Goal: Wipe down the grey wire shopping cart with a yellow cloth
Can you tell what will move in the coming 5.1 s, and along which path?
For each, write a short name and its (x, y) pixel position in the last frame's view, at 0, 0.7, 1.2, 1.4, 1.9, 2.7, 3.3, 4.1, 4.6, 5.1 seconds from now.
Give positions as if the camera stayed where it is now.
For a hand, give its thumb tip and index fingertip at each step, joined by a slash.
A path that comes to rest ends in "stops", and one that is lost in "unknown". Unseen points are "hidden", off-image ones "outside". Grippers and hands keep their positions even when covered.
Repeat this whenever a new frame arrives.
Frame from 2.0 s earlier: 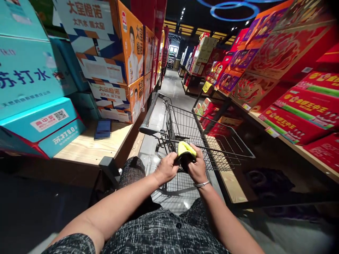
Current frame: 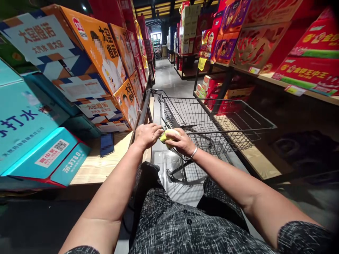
grey wire shopping cart: (201, 128) (199, 126) (199, 125) (199, 124) (200, 125) (196, 125) (193, 123) (192, 118) stops
yellow cloth: (167, 136) (177, 142) (187, 151) (181, 134) (188, 143) (216, 128) (205, 128) (198, 151) (200, 128) (203, 151)
left hand: (163, 126)/(162, 126) (167, 130)/(167, 130) (166, 128)/(163, 132) (166, 128)/(163, 131) (166, 128)/(163, 130) (167, 130)/(173, 127) (172, 125)/(169, 129) (183, 119)/(179, 126) (180, 125)/(182, 123) (174, 128)/(180, 125)
right hand: (169, 143)/(165, 144) (175, 151)/(170, 151) (186, 154)/(182, 153) (180, 141)/(175, 138) (189, 148)/(183, 145) (218, 135)/(216, 127) (207, 133)/(202, 126) (194, 153)/(192, 154) (198, 135)/(194, 132) (203, 153)/(200, 152)

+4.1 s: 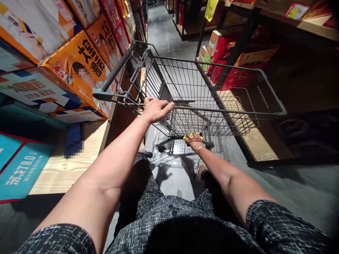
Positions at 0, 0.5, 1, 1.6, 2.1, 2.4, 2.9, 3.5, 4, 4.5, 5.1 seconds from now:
grey wire shopping cart: (188, 99) (185, 99) (186, 100) (188, 99) (187, 99) (186, 103) (182, 103) (180, 101) (185, 100) (186, 96) (186, 95)
yellow cloth: (193, 138) (197, 113) (199, 139) (211, 133) (222, 130) (231, 131) (262, 115) (236, 115) (270, 116) (228, 137) (227, 132)
left hand: (173, 102)/(168, 112) (169, 111)/(172, 107) (161, 116)/(169, 110) (189, 121)/(195, 112) (188, 123)/(194, 113) (183, 125)/(189, 117) (184, 125)/(190, 116) (184, 124)/(190, 116) (186, 121)/(191, 115) (190, 119)/(195, 112) (193, 117)/(197, 110)
right hand: (187, 141)/(185, 141) (194, 122)/(189, 118) (199, 141)/(195, 140) (209, 137)/(206, 136) (224, 133)/(220, 131) (231, 136)/(225, 133) (251, 128)/(253, 114) (239, 127)/(235, 112) (263, 127)/(267, 115) (227, 142)/(229, 136) (229, 141)/(226, 134)

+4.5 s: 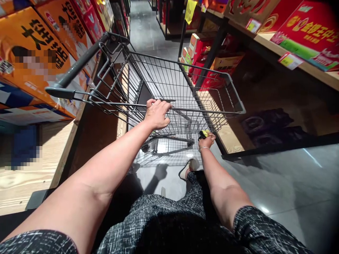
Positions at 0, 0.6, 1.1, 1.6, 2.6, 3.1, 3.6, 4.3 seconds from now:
grey wire shopping cart: (162, 95) (161, 94) (162, 93) (157, 92) (162, 101) (161, 104) (159, 101) (156, 101)
yellow cloth: (204, 134) (202, 129) (245, 112) (224, 109) (228, 127) (220, 133) (211, 139) (165, 150)
left hand: (167, 118)/(171, 111) (169, 116)/(173, 109) (169, 117)/(172, 110) (168, 117)/(171, 109) (170, 122)/(172, 112) (188, 136)/(192, 127) (180, 135)/(179, 129) (160, 138)/(164, 132)
right hand: (203, 139)/(205, 133) (204, 138)/(202, 132) (235, 117)/(244, 110) (222, 115)/(226, 106) (227, 138)/(231, 125) unknown

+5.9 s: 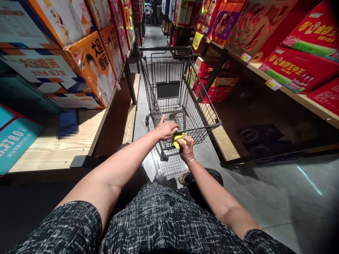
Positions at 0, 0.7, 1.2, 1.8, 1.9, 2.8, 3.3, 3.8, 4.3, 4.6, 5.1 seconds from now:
yellow cloth: (179, 141) (201, 127) (180, 126) (174, 132) (171, 138) (185, 130) (176, 142) (184, 136) (176, 124) (193, 124) (190, 121)
left hand: (176, 128)/(179, 128) (177, 131)/(176, 132) (170, 121)/(170, 128) (164, 131)/(170, 123) (163, 131)/(169, 124) (158, 129)/(165, 123) (155, 128)/(160, 123) (154, 127)/(159, 122) (153, 126)/(157, 122) (153, 125)/(157, 121) (156, 127)/(160, 120)
right hand: (181, 144)/(175, 140) (203, 133)/(199, 125) (185, 135)/(179, 125) (177, 137)/(171, 132) (172, 141)/(166, 139) (186, 133)/(181, 130) (180, 144)/(175, 142) (187, 142)/(182, 137) (178, 128)/(172, 124) (199, 128)/(192, 121) (190, 126)/(187, 119)

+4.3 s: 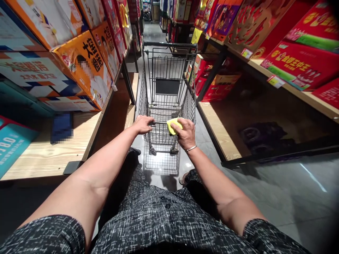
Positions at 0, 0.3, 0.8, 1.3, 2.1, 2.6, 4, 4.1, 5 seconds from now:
grey wire shopping cart: (166, 97) (165, 97) (166, 98) (166, 95) (164, 96) (161, 99) (185, 104) (185, 103) (186, 101)
yellow cloth: (174, 126) (192, 126) (189, 123) (176, 136) (181, 124) (184, 108) (165, 149) (165, 150) (172, 126)
left hand: (150, 128)/(155, 124) (150, 127)/(155, 123) (153, 129)/(157, 121) (171, 128)/(178, 121) (171, 131)/(175, 124) (166, 139)/(171, 133) (167, 130)/(165, 130) (167, 129)/(164, 130) (171, 137)/(170, 134)
right hand: (176, 130)/(170, 125) (198, 130)/(191, 122) (189, 127)/(186, 120) (177, 139)/(173, 135) (187, 128)/(181, 121) (185, 107)/(182, 107) (168, 155)/(162, 150) (168, 155)/(163, 152) (178, 132)/(170, 125)

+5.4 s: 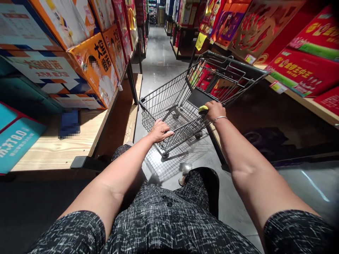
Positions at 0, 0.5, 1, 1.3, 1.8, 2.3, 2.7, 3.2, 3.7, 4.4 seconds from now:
grey wire shopping cart: (188, 104) (195, 106) (194, 112) (193, 112) (194, 111) (191, 110) (190, 109) (188, 111) (190, 111) (187, 111)
yellow cloth: (203, 109) (184, 117) (159, 144) (161, 147) (175, 132) (168, 139) (176, 122) (161, 140) (168, 115) (208, 115)
left hand: (172, 133)/(166, 135) (159, 124)/(163, 126) (160, 127)/(157, 130) (160, 128)/(157, 129) (163, 127)/(165, 123) (159, 121)/(154, 127) (153, 119)/(150, 124) (154, 119)/(151, 123) (155, 126)/(155, 118) (153, 120)/(152, 115)
right hand: (208, 111)/(204, 108) (187, 126)/(185, 114) (160, 149)/(156, 148) (164, 149)/(160, 148) (175, 136)/(171, 134) (171, 141)/(167, 140) (177, 126)/(174, 122) (164, 141)/(160, 140) (171, 122)/(167, 114) (214, 117)/(212, 113)

